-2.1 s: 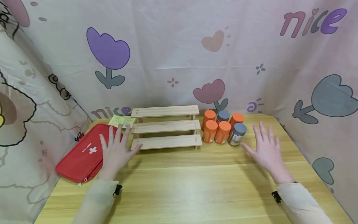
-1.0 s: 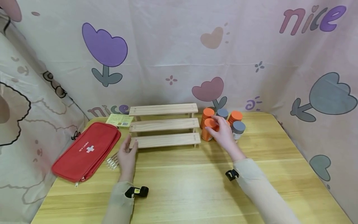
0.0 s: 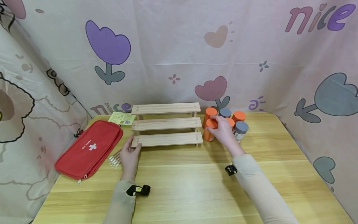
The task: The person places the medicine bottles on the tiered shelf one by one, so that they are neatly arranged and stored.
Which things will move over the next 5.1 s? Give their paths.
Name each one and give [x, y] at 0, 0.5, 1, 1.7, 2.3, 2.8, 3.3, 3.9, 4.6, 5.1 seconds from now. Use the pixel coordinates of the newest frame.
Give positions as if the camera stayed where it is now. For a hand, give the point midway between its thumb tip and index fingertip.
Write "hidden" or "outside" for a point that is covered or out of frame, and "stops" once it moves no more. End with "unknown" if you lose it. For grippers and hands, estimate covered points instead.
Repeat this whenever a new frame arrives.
orange medicine bottle: [210, 129] [209, 131] [209, 131] [201, 115] [165, 103] [147, 101] [142, 99] stops
right hand: [205, 122] [205, 124] [205, 124] [196, 106] [157, 95] [137, 92] [133, 91] [147, 96] [177, 109] [196, 112]

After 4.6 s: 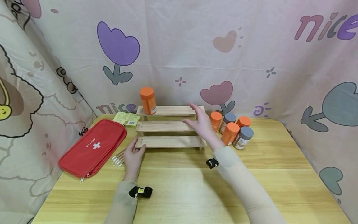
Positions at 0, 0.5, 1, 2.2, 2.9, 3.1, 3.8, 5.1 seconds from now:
orange medicine bottle: [215, 121] [215, 121] [214, 123] [214, 123] [214, 107] [209, 102] [180, 100] [172, 100]
right hand: [183, 111] [202, 115] [211, 113] [210, 115] [210, 99] [204, 94] [174, 91] [168, 86]

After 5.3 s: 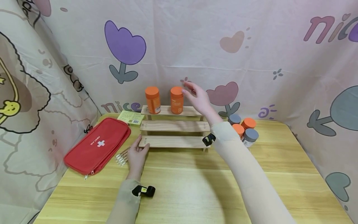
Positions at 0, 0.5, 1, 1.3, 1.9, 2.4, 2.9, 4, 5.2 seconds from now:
orange medicine bottle: [238, 131] [238, 131] [238, 131] [238, 131] [235, 135] [235, 134] [230, 136] [223, 137] [212, 110]
right hand: [180, 86] [198, 101] [215, 119] [222, 125] [232, 127] [233, 127] [226, 129] [220, 130] [210, 101]

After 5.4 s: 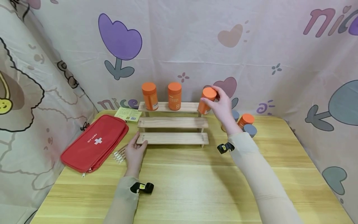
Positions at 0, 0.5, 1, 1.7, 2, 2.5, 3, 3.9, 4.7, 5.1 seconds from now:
gray-capped medicine bottle with white label: [249, 131] [249, 131] [249, 131] [249, 131] [249, 131] [246, 135] [246, 135] [241, 136] [215, 126] [194, 123]
right hand: [203, 92] [198, 87] [201, 91] [225, 119] [236, 124] [244, 127] [245, 128] [240, 128] [212, 120] [190, 117]

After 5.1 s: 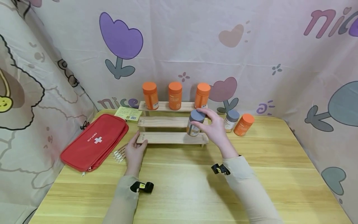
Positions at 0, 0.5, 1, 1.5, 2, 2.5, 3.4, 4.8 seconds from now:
gray-capped medicine bottle with white label: [195, 123] [172, 118] [154, 115] [149, 114] stops
right hand: [191, 116] [165, 111] [147, 108] [141, 107] [142, 107] [167, 115] [223, 118] [225, 113]

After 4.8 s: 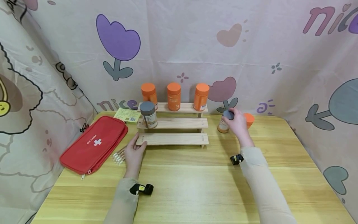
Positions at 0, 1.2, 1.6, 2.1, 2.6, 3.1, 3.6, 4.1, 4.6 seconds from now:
gray-capped medicine bottle with white and orange label: [226, 121] [222, 123] [224, 115] [201, 116] [181, 116] [175, 115] stops
right hand: [224, 113] [220, 115] [220, 107] [197, 107] [175, 108] [168, 107] [167, 107] [173, 113] [190, 118]

